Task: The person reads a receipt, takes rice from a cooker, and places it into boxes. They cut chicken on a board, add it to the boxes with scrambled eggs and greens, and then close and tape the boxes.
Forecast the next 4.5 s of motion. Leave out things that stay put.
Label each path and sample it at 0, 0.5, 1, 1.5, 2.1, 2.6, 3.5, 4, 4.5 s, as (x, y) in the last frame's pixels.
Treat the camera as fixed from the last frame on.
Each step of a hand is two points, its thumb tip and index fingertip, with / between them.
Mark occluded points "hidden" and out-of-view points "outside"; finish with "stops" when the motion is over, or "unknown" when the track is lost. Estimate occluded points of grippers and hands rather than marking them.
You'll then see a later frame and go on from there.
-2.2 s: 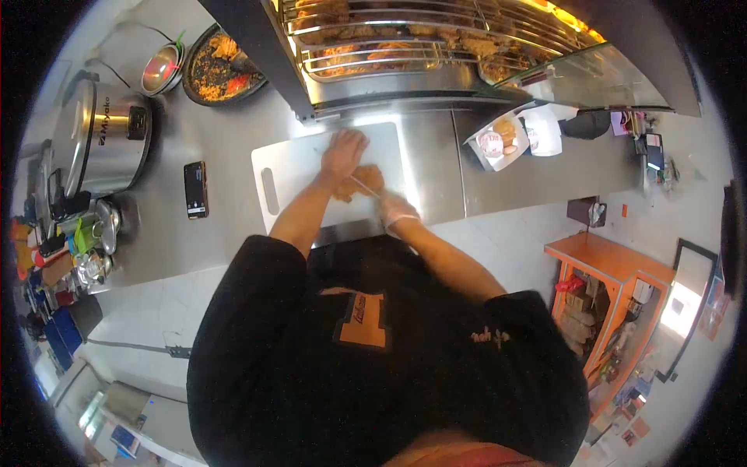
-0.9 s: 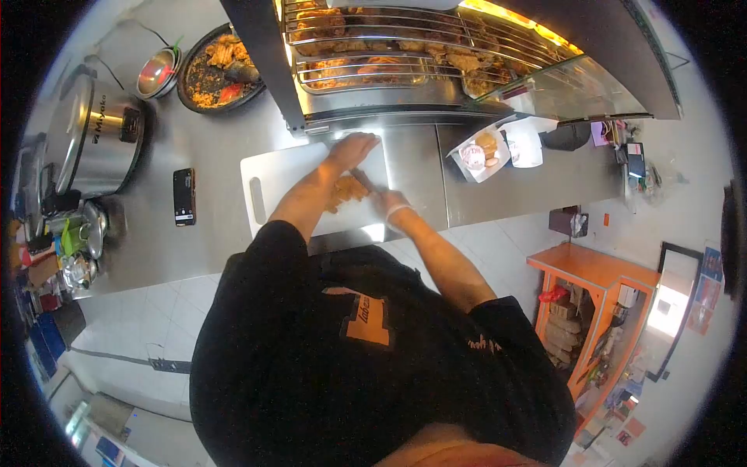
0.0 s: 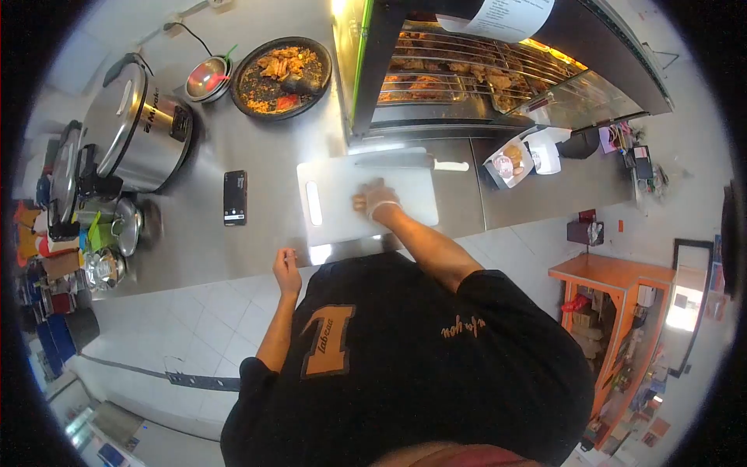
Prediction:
white cutting board: (366, 197) (366, 197) (365, 190) (369, 191) (349, 207) (229, 188) (218, 154) (199, 198) (248, 97)
white-handled kitchen knife: (411, 162) (411, 162) (411, 162) (411, 162) (388, 167) (314, 162) (224, 164) (278, 90) hidden
sliced fried chicken: (366, 200) (462, 161) (537, 149) (548, 154) stops
left hand: (290, 250)/(294, 252) (298, 213)/(295, 214) (302, 217)/(286, 217) (301, 222)/(288, 223) (300, 237)/(297, 227) (220, 249)/(215, 234) (209, 201)/(204, 191) (170, 273)/(166, 253) (170, 121)/(183, 102)
right hand: (363, 199)/(366, 189) (459, 171)/(458, 155) (537, 148)/(537, 141) (543, 167)/(542, 164) (437, 184)/(437, 175) (351, 196)/(354, 188) (265, 162)/(261, 155) (296, 105)/(303, 105) (445, 208)/(446, 208)

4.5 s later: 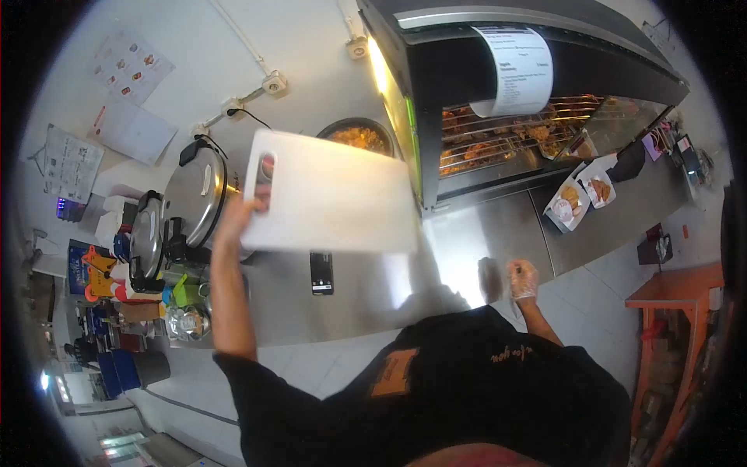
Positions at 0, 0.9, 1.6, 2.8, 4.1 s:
white paper takeout box: (567, 204) (567, 204) hidden (594, 219) hidden
white paper takeout box: (598, 188) hidden hidden (612, 199) hidden
sliding glass warmer door: (613, 126) (583, 113) (516, 141) (502, 118) hidden
left hand: (263, 210)/(272, 193) (319, 131)/(313, 134) (437, 256)/(420, 256) (573, 222)/(571, 225) (623, 213)/(619, 211)
right hand: (510, 265)/(511, 265) (570, 148)/(575, 134) (499, 191)/(499, 158) (605, 219)/(602, 220) (645, 256)/(642, 257)

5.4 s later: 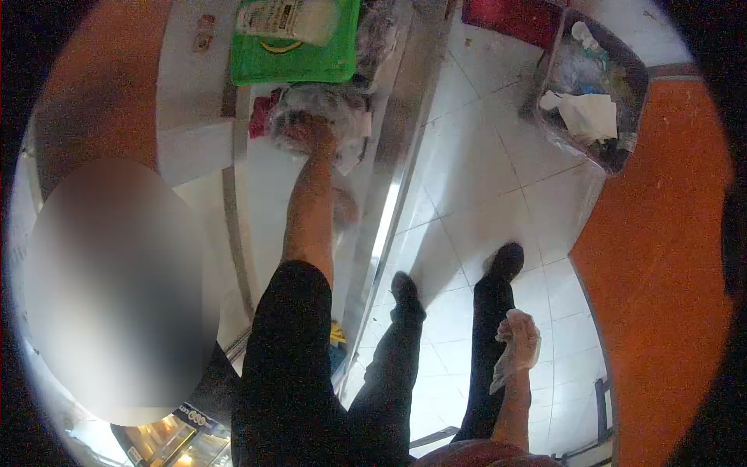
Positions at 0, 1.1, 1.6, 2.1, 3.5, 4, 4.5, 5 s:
white paper takeout box: hidden hidden hidden hidden (217, 435) (223, 400) (255, 402) (273, 408)
small dark sauce packet: hidden hidden (300, 159) (287, 212) outside (213, 407) (235, 420) (235, 420)
small dark sauce packet: hidden hidden hidden hidden hidden hidden (60, 129) (73, 114)
left hand: (308, 116)/(300, 120) (319, 139)/(315, 137) (307, 154)/(300, 154) (291, 199)/(279, 200) outside (214, 398)/(218, 395) (237, 419)/(246, 414) (254, 426)/(265, 420)
right hand: (513, 314)/(508, 316) (508, 312)/(504, 313) (502, 312)/(498, 312) (492, 312)/(489, 312) (529, 372)/(528, 368) (107, 418)/(147, 401) (58, 125)/(55, 123) (76, 104)/(75, 105)

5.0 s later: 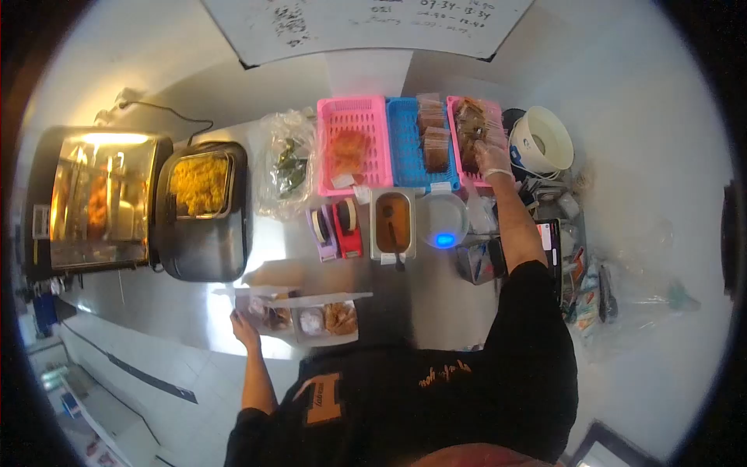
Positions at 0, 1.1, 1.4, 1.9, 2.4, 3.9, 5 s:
white paper takeout box: (267, 313) (281, 304) (282, 308) stops
white paper takeout box: (327, 319) (322, 331) (325, 327) (306, 325) stops
small dark sauce packet: (476, 155) (335, 325) (332, 318) (314, 323) stops
small packet of greens: hidden hidden hidden (312, 177) (278, 294) (278, 308) (278, 308)
small packet of greens: hidden hidden hidden (303, 157) (273, 288) hidden hidden
dark translucent food cover lid: (204, 211) (204, 211) (204, 211) (204, 211) (204, 211) (149, 153) (170, 127)
left hand: (240, 311)/(238, 309) (262, 319)/(255, 312) (287, 337)/(285, 327) (261, 344)/(257, 337) (252, 312)/(251, 296) (95, 202)/(104, 187) (187, 211)/(211, 197)
right hand: (481, 155)/(480, 144) (338, 334)/(333, 316) (329, 327)/(336, 314) (309, 181)/(308, 165) (261, 286)/(267, 270) (197, 280)/(197, 275) (184, 202)/(192, 196)

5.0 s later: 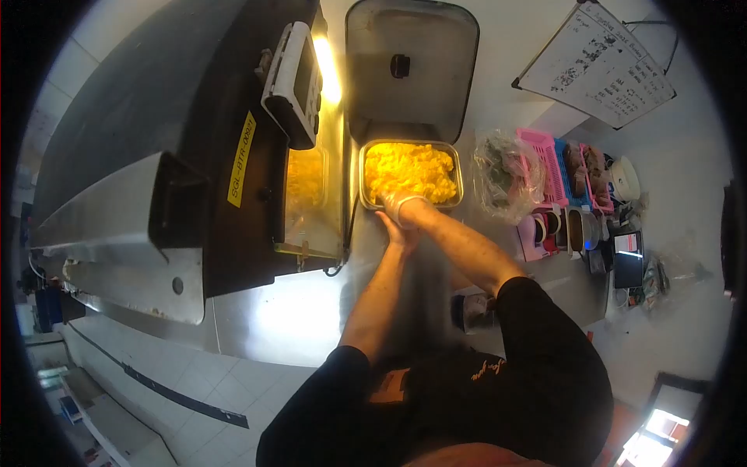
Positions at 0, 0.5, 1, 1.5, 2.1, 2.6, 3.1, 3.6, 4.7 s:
black serving spoon: (394, 190) (392, 178) (382, 192) (448, 205) (497, 300) (489, 293) (492, 294) (455, 208) (387, 188)
scoop of scrambled egg: hidden hidden hidden (438, 200) (499, 295) (488, 294) stops
left hand: (377, 209)/(406, 197) (366, 201)/(368, 203) (369, 204)/(374, 205) (387, 274)/(399, 276) (466, 310)/(471, 302) (472, 322)/(475, 300) (451, 320)/(452, 307) (373, 216)/(369, 212) (343, 199)/(368, 200)
right hand: (389, 197)/(389, 192) (393, 186)/(399, 174) (385, 207)/(388, 203) (448, 201)/(451, 210) (500, 299)/(497, 298) (486, 299)/(500, 285) (489, 308)/(501, 290) (455, 222)/(461, 206) (389, 202)/(390, 197)

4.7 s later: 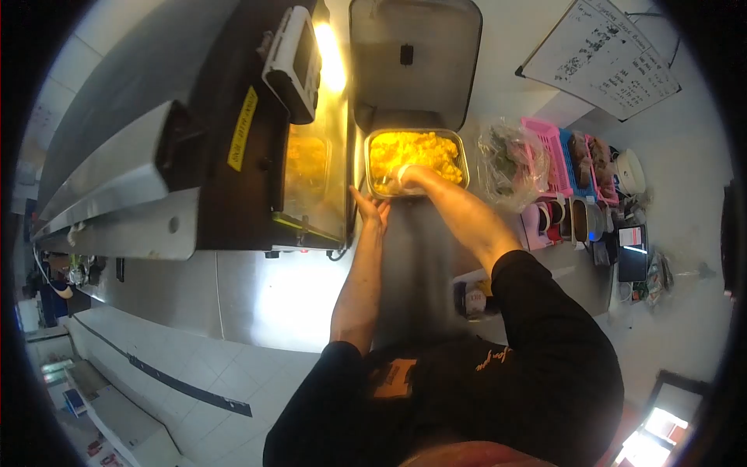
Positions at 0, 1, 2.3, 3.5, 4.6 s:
black serving spoon: (392, 177) (397, 177) (561, 281) (399, 166) (401, 189)
scoop of scrambled egg: hidden (398, 168) (572, 273) (537, 282) (537, 282)
left hand: (348, 188)/(373, 190) (360, 184)/(372, 189) (406, 260)/(407, 256) (403, 261)/(403, 260) (412, 199)/(418, 201)
right hand: (393, 191)/(394, 187) (406, 193)/(404, 186) (570, 280)/(563, 282) (418, 184)/(416, 169) (436, 10)/(429, 3)

